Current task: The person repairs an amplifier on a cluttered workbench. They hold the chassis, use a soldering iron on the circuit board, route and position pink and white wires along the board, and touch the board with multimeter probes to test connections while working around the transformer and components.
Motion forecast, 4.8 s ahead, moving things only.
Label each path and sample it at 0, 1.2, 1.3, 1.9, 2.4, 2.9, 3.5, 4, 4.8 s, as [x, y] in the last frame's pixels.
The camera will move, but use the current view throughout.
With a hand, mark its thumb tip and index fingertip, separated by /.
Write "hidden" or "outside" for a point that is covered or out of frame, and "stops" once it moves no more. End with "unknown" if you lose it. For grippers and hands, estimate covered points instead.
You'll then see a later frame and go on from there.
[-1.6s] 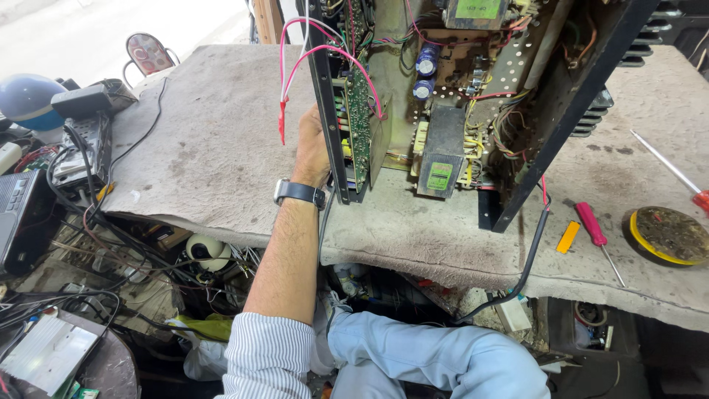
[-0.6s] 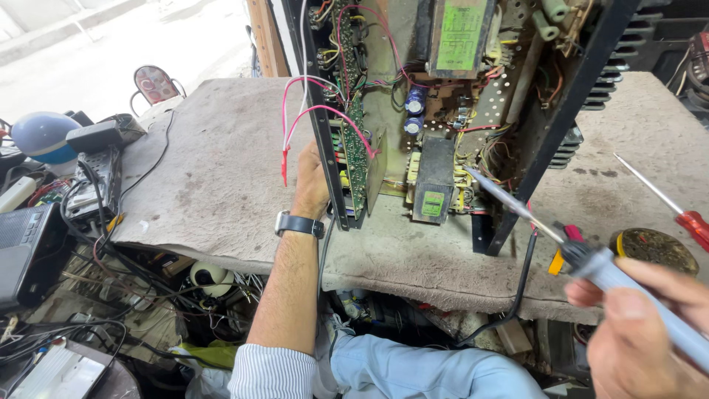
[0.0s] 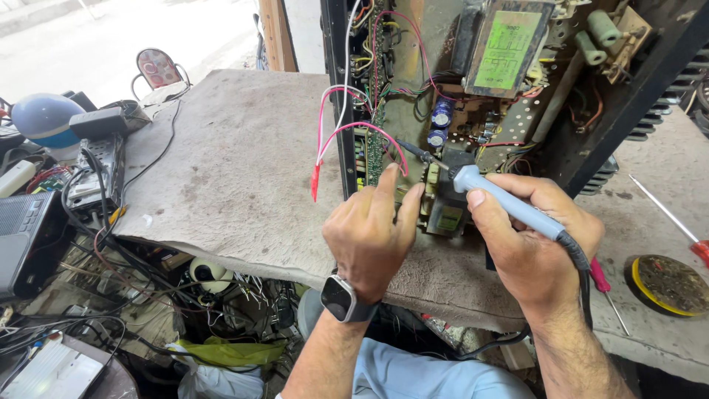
light blue soldering iron: [476, 183] [459, 176] [457, 176] [455, 178] [454, 176] [453, 178] [452, 179] [454, 179] outside
pink wire with red taped splice: [366, 125] [341, 129] [342, 129] [345, 129] [346, 129] [347, 129] [348, 129] [350, 127] [294, 237]
left hand: [415, 189]/[392, 171] [387, 170]/[382, 170] [386, 170]/[381, 170] [388, 169]/[383, 169] [390, 168]/[383, 166] [390, 168]/[384, 167] [390, 169]/[384, 168] [392, 170]/[385, 167] [330, 298]/[334, 293]
right hand: [483, 199]/[495, 184] [457, 187]/[467, 171] [456, 186]/[467, 171] [456, 188]/[465, 176] [455, 188]/[464, 176] [455, 189]/[464, 180] [454, 193]/[465, 181] [456, 186]/[465, 177] unknown

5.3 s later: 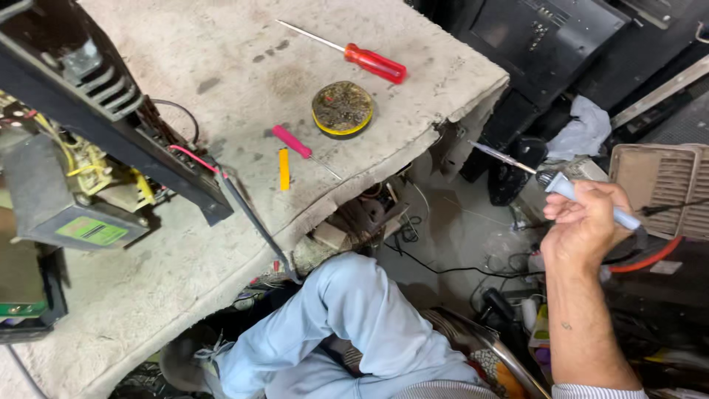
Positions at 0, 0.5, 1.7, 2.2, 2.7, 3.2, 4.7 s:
right hand: [592, 194]/[586, 198] [414, 202]/[427, 193] outside outside outside outside outside

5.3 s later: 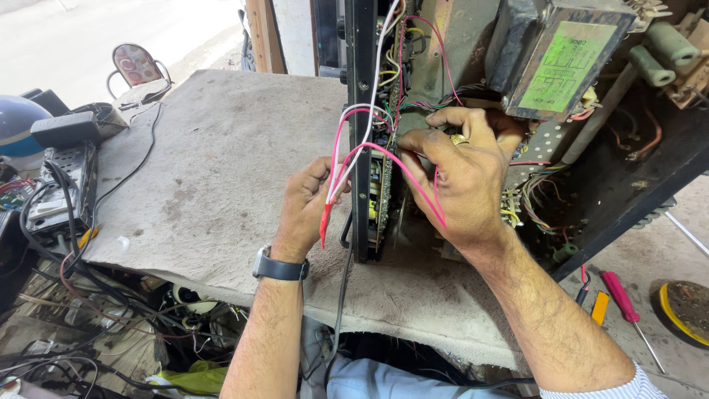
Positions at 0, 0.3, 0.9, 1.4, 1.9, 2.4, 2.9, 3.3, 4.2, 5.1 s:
pink wire with red taped splice: [412, 177] [447, 163] [469, 149] [460, 159] [448, 164] [454, 161] [456, 167] [454, 178] stops
left hand: [343, 172]/[351, 164] [356, 177]/[365, 168] [364, 157]/[375, 163] [363, 157]/[373, 165] [363, 160]/[372, 165] [364, 160]/[372, 162] [366, 143]/[372, 131] [364, 134]/[368, 134] [365, 134]/[370, 141] [366, 121]/[370, 108]
right hand: [399, 158]/[404, 146] [405, 160]/[404, 142] [407, 159]/[404, 143] [406, 161]/[403, 143] [404, 158]/[403, 137] [403, 159]/[410, 131] [405, 157]/[413, 140] stops

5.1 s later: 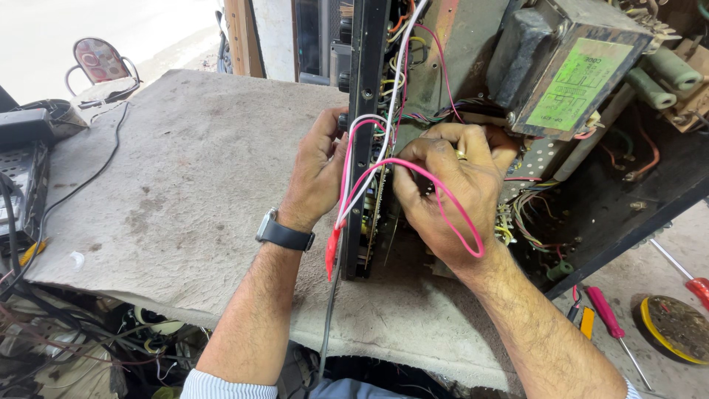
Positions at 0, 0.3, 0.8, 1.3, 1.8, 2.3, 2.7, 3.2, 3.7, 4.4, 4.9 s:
pink wire with red taped splice: [446, 192] [437, 194] [435, 195] [433, 195] [427, 198] [424, 199] [422, 198] [475, 161] [485, 111] [497, 110] [506, 113]
left hand: [357, 131]/[360, 118] [351, 129]/[358, 121] [355, 135]/[361, 116] [368, 138]/[361, 112] [353, 162]/[357, 161] [353, 170]/[349, 180] [354, 169]/[353, 176] [355, 173]/[360, 166] [361, 172]/[365, 162] [360, 166]/[364, 166] [360, 166]/[365, 165]
right hand: [398, 169]/[407, 156] [400, 168]/[407, 157] [401, 166]/[406, 156] [402, 166]/[407, 158] [398, 174]/[407, 156] [395, 172]/[406, 155] [394, 174]/[407, 153] [401, 174]/[412, 158] [417, 176]/[439, 173] [427, 177]/[435, 171] [424, 175]/[435, 175]

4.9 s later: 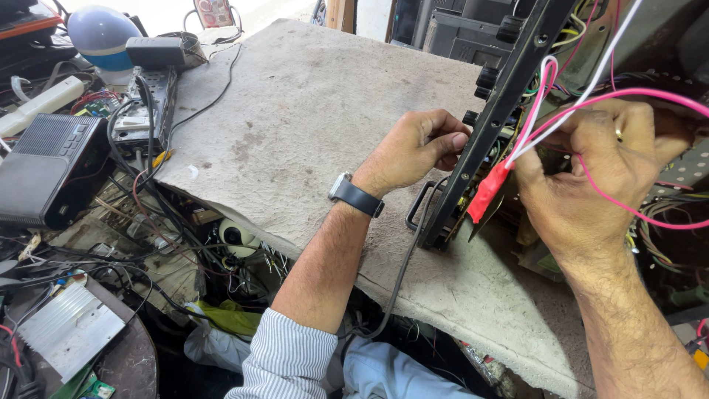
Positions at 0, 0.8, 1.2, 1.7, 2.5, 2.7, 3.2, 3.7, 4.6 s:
pink wire with red taped splice: [676, 98] [681, 126] [577, 160] [526, 167] [511, 170] [512, 168] [484, 212] [444, 245] [478, 205]
left hand: [464, 135]/[467, 137] [460, 134]/[463, 140] [451, 141]/[456, 133] [452, 132]/[445, 148] [456, 126]/[451, 138] [452, 131]/[447, 139] [429, 150]/[437, 140] [438, 148]/[441, 150] [446, 126]/[439, 105]
right hand: [539, 156]/[553, 158] [522, 144]/[546, 133] [517, 145]/[539, 122] [516, 141]/[539, 123] [519, 139]/[540, 126] [524, 138]/[543, 124] [579, 140]/[597, 135] [568, 123]/[620, 101] [524, 125]/[592, 137]

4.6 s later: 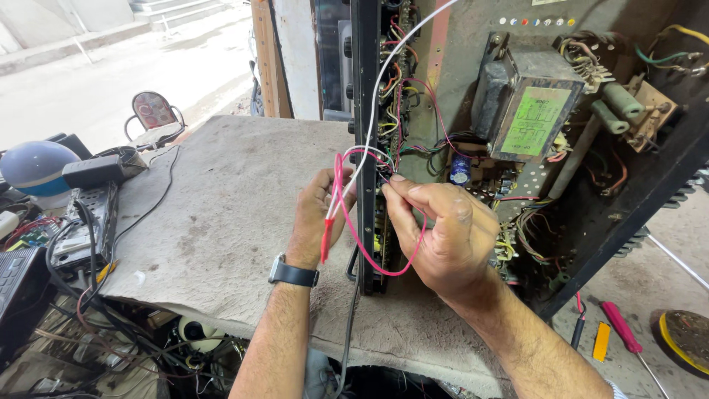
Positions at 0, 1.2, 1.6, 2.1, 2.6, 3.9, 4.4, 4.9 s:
pink wire with red taped splice: [366, 255] [354, 226] [381, 234] [381, 200] [364, 201] [367, 242] [369, 233] [366, 233]
left hand: [357, 188]/[348, 172] [364, 201]/[369, 189] [357, 189]/[354, 175] [381, 248]/[382, 225] [382, 232]/[370, 227] [361, 192]/[368, 205] [364, 198]/[371, 194] [366, 201]/[371, 194]
right hand: [386, 188]/[419, 191] [377, 182]/[404, 178] [399, 186]/[433, 175] [399, 240]/[430, 222] [401, 241]/[401, 232] [400, 149]/[408, 146] stops

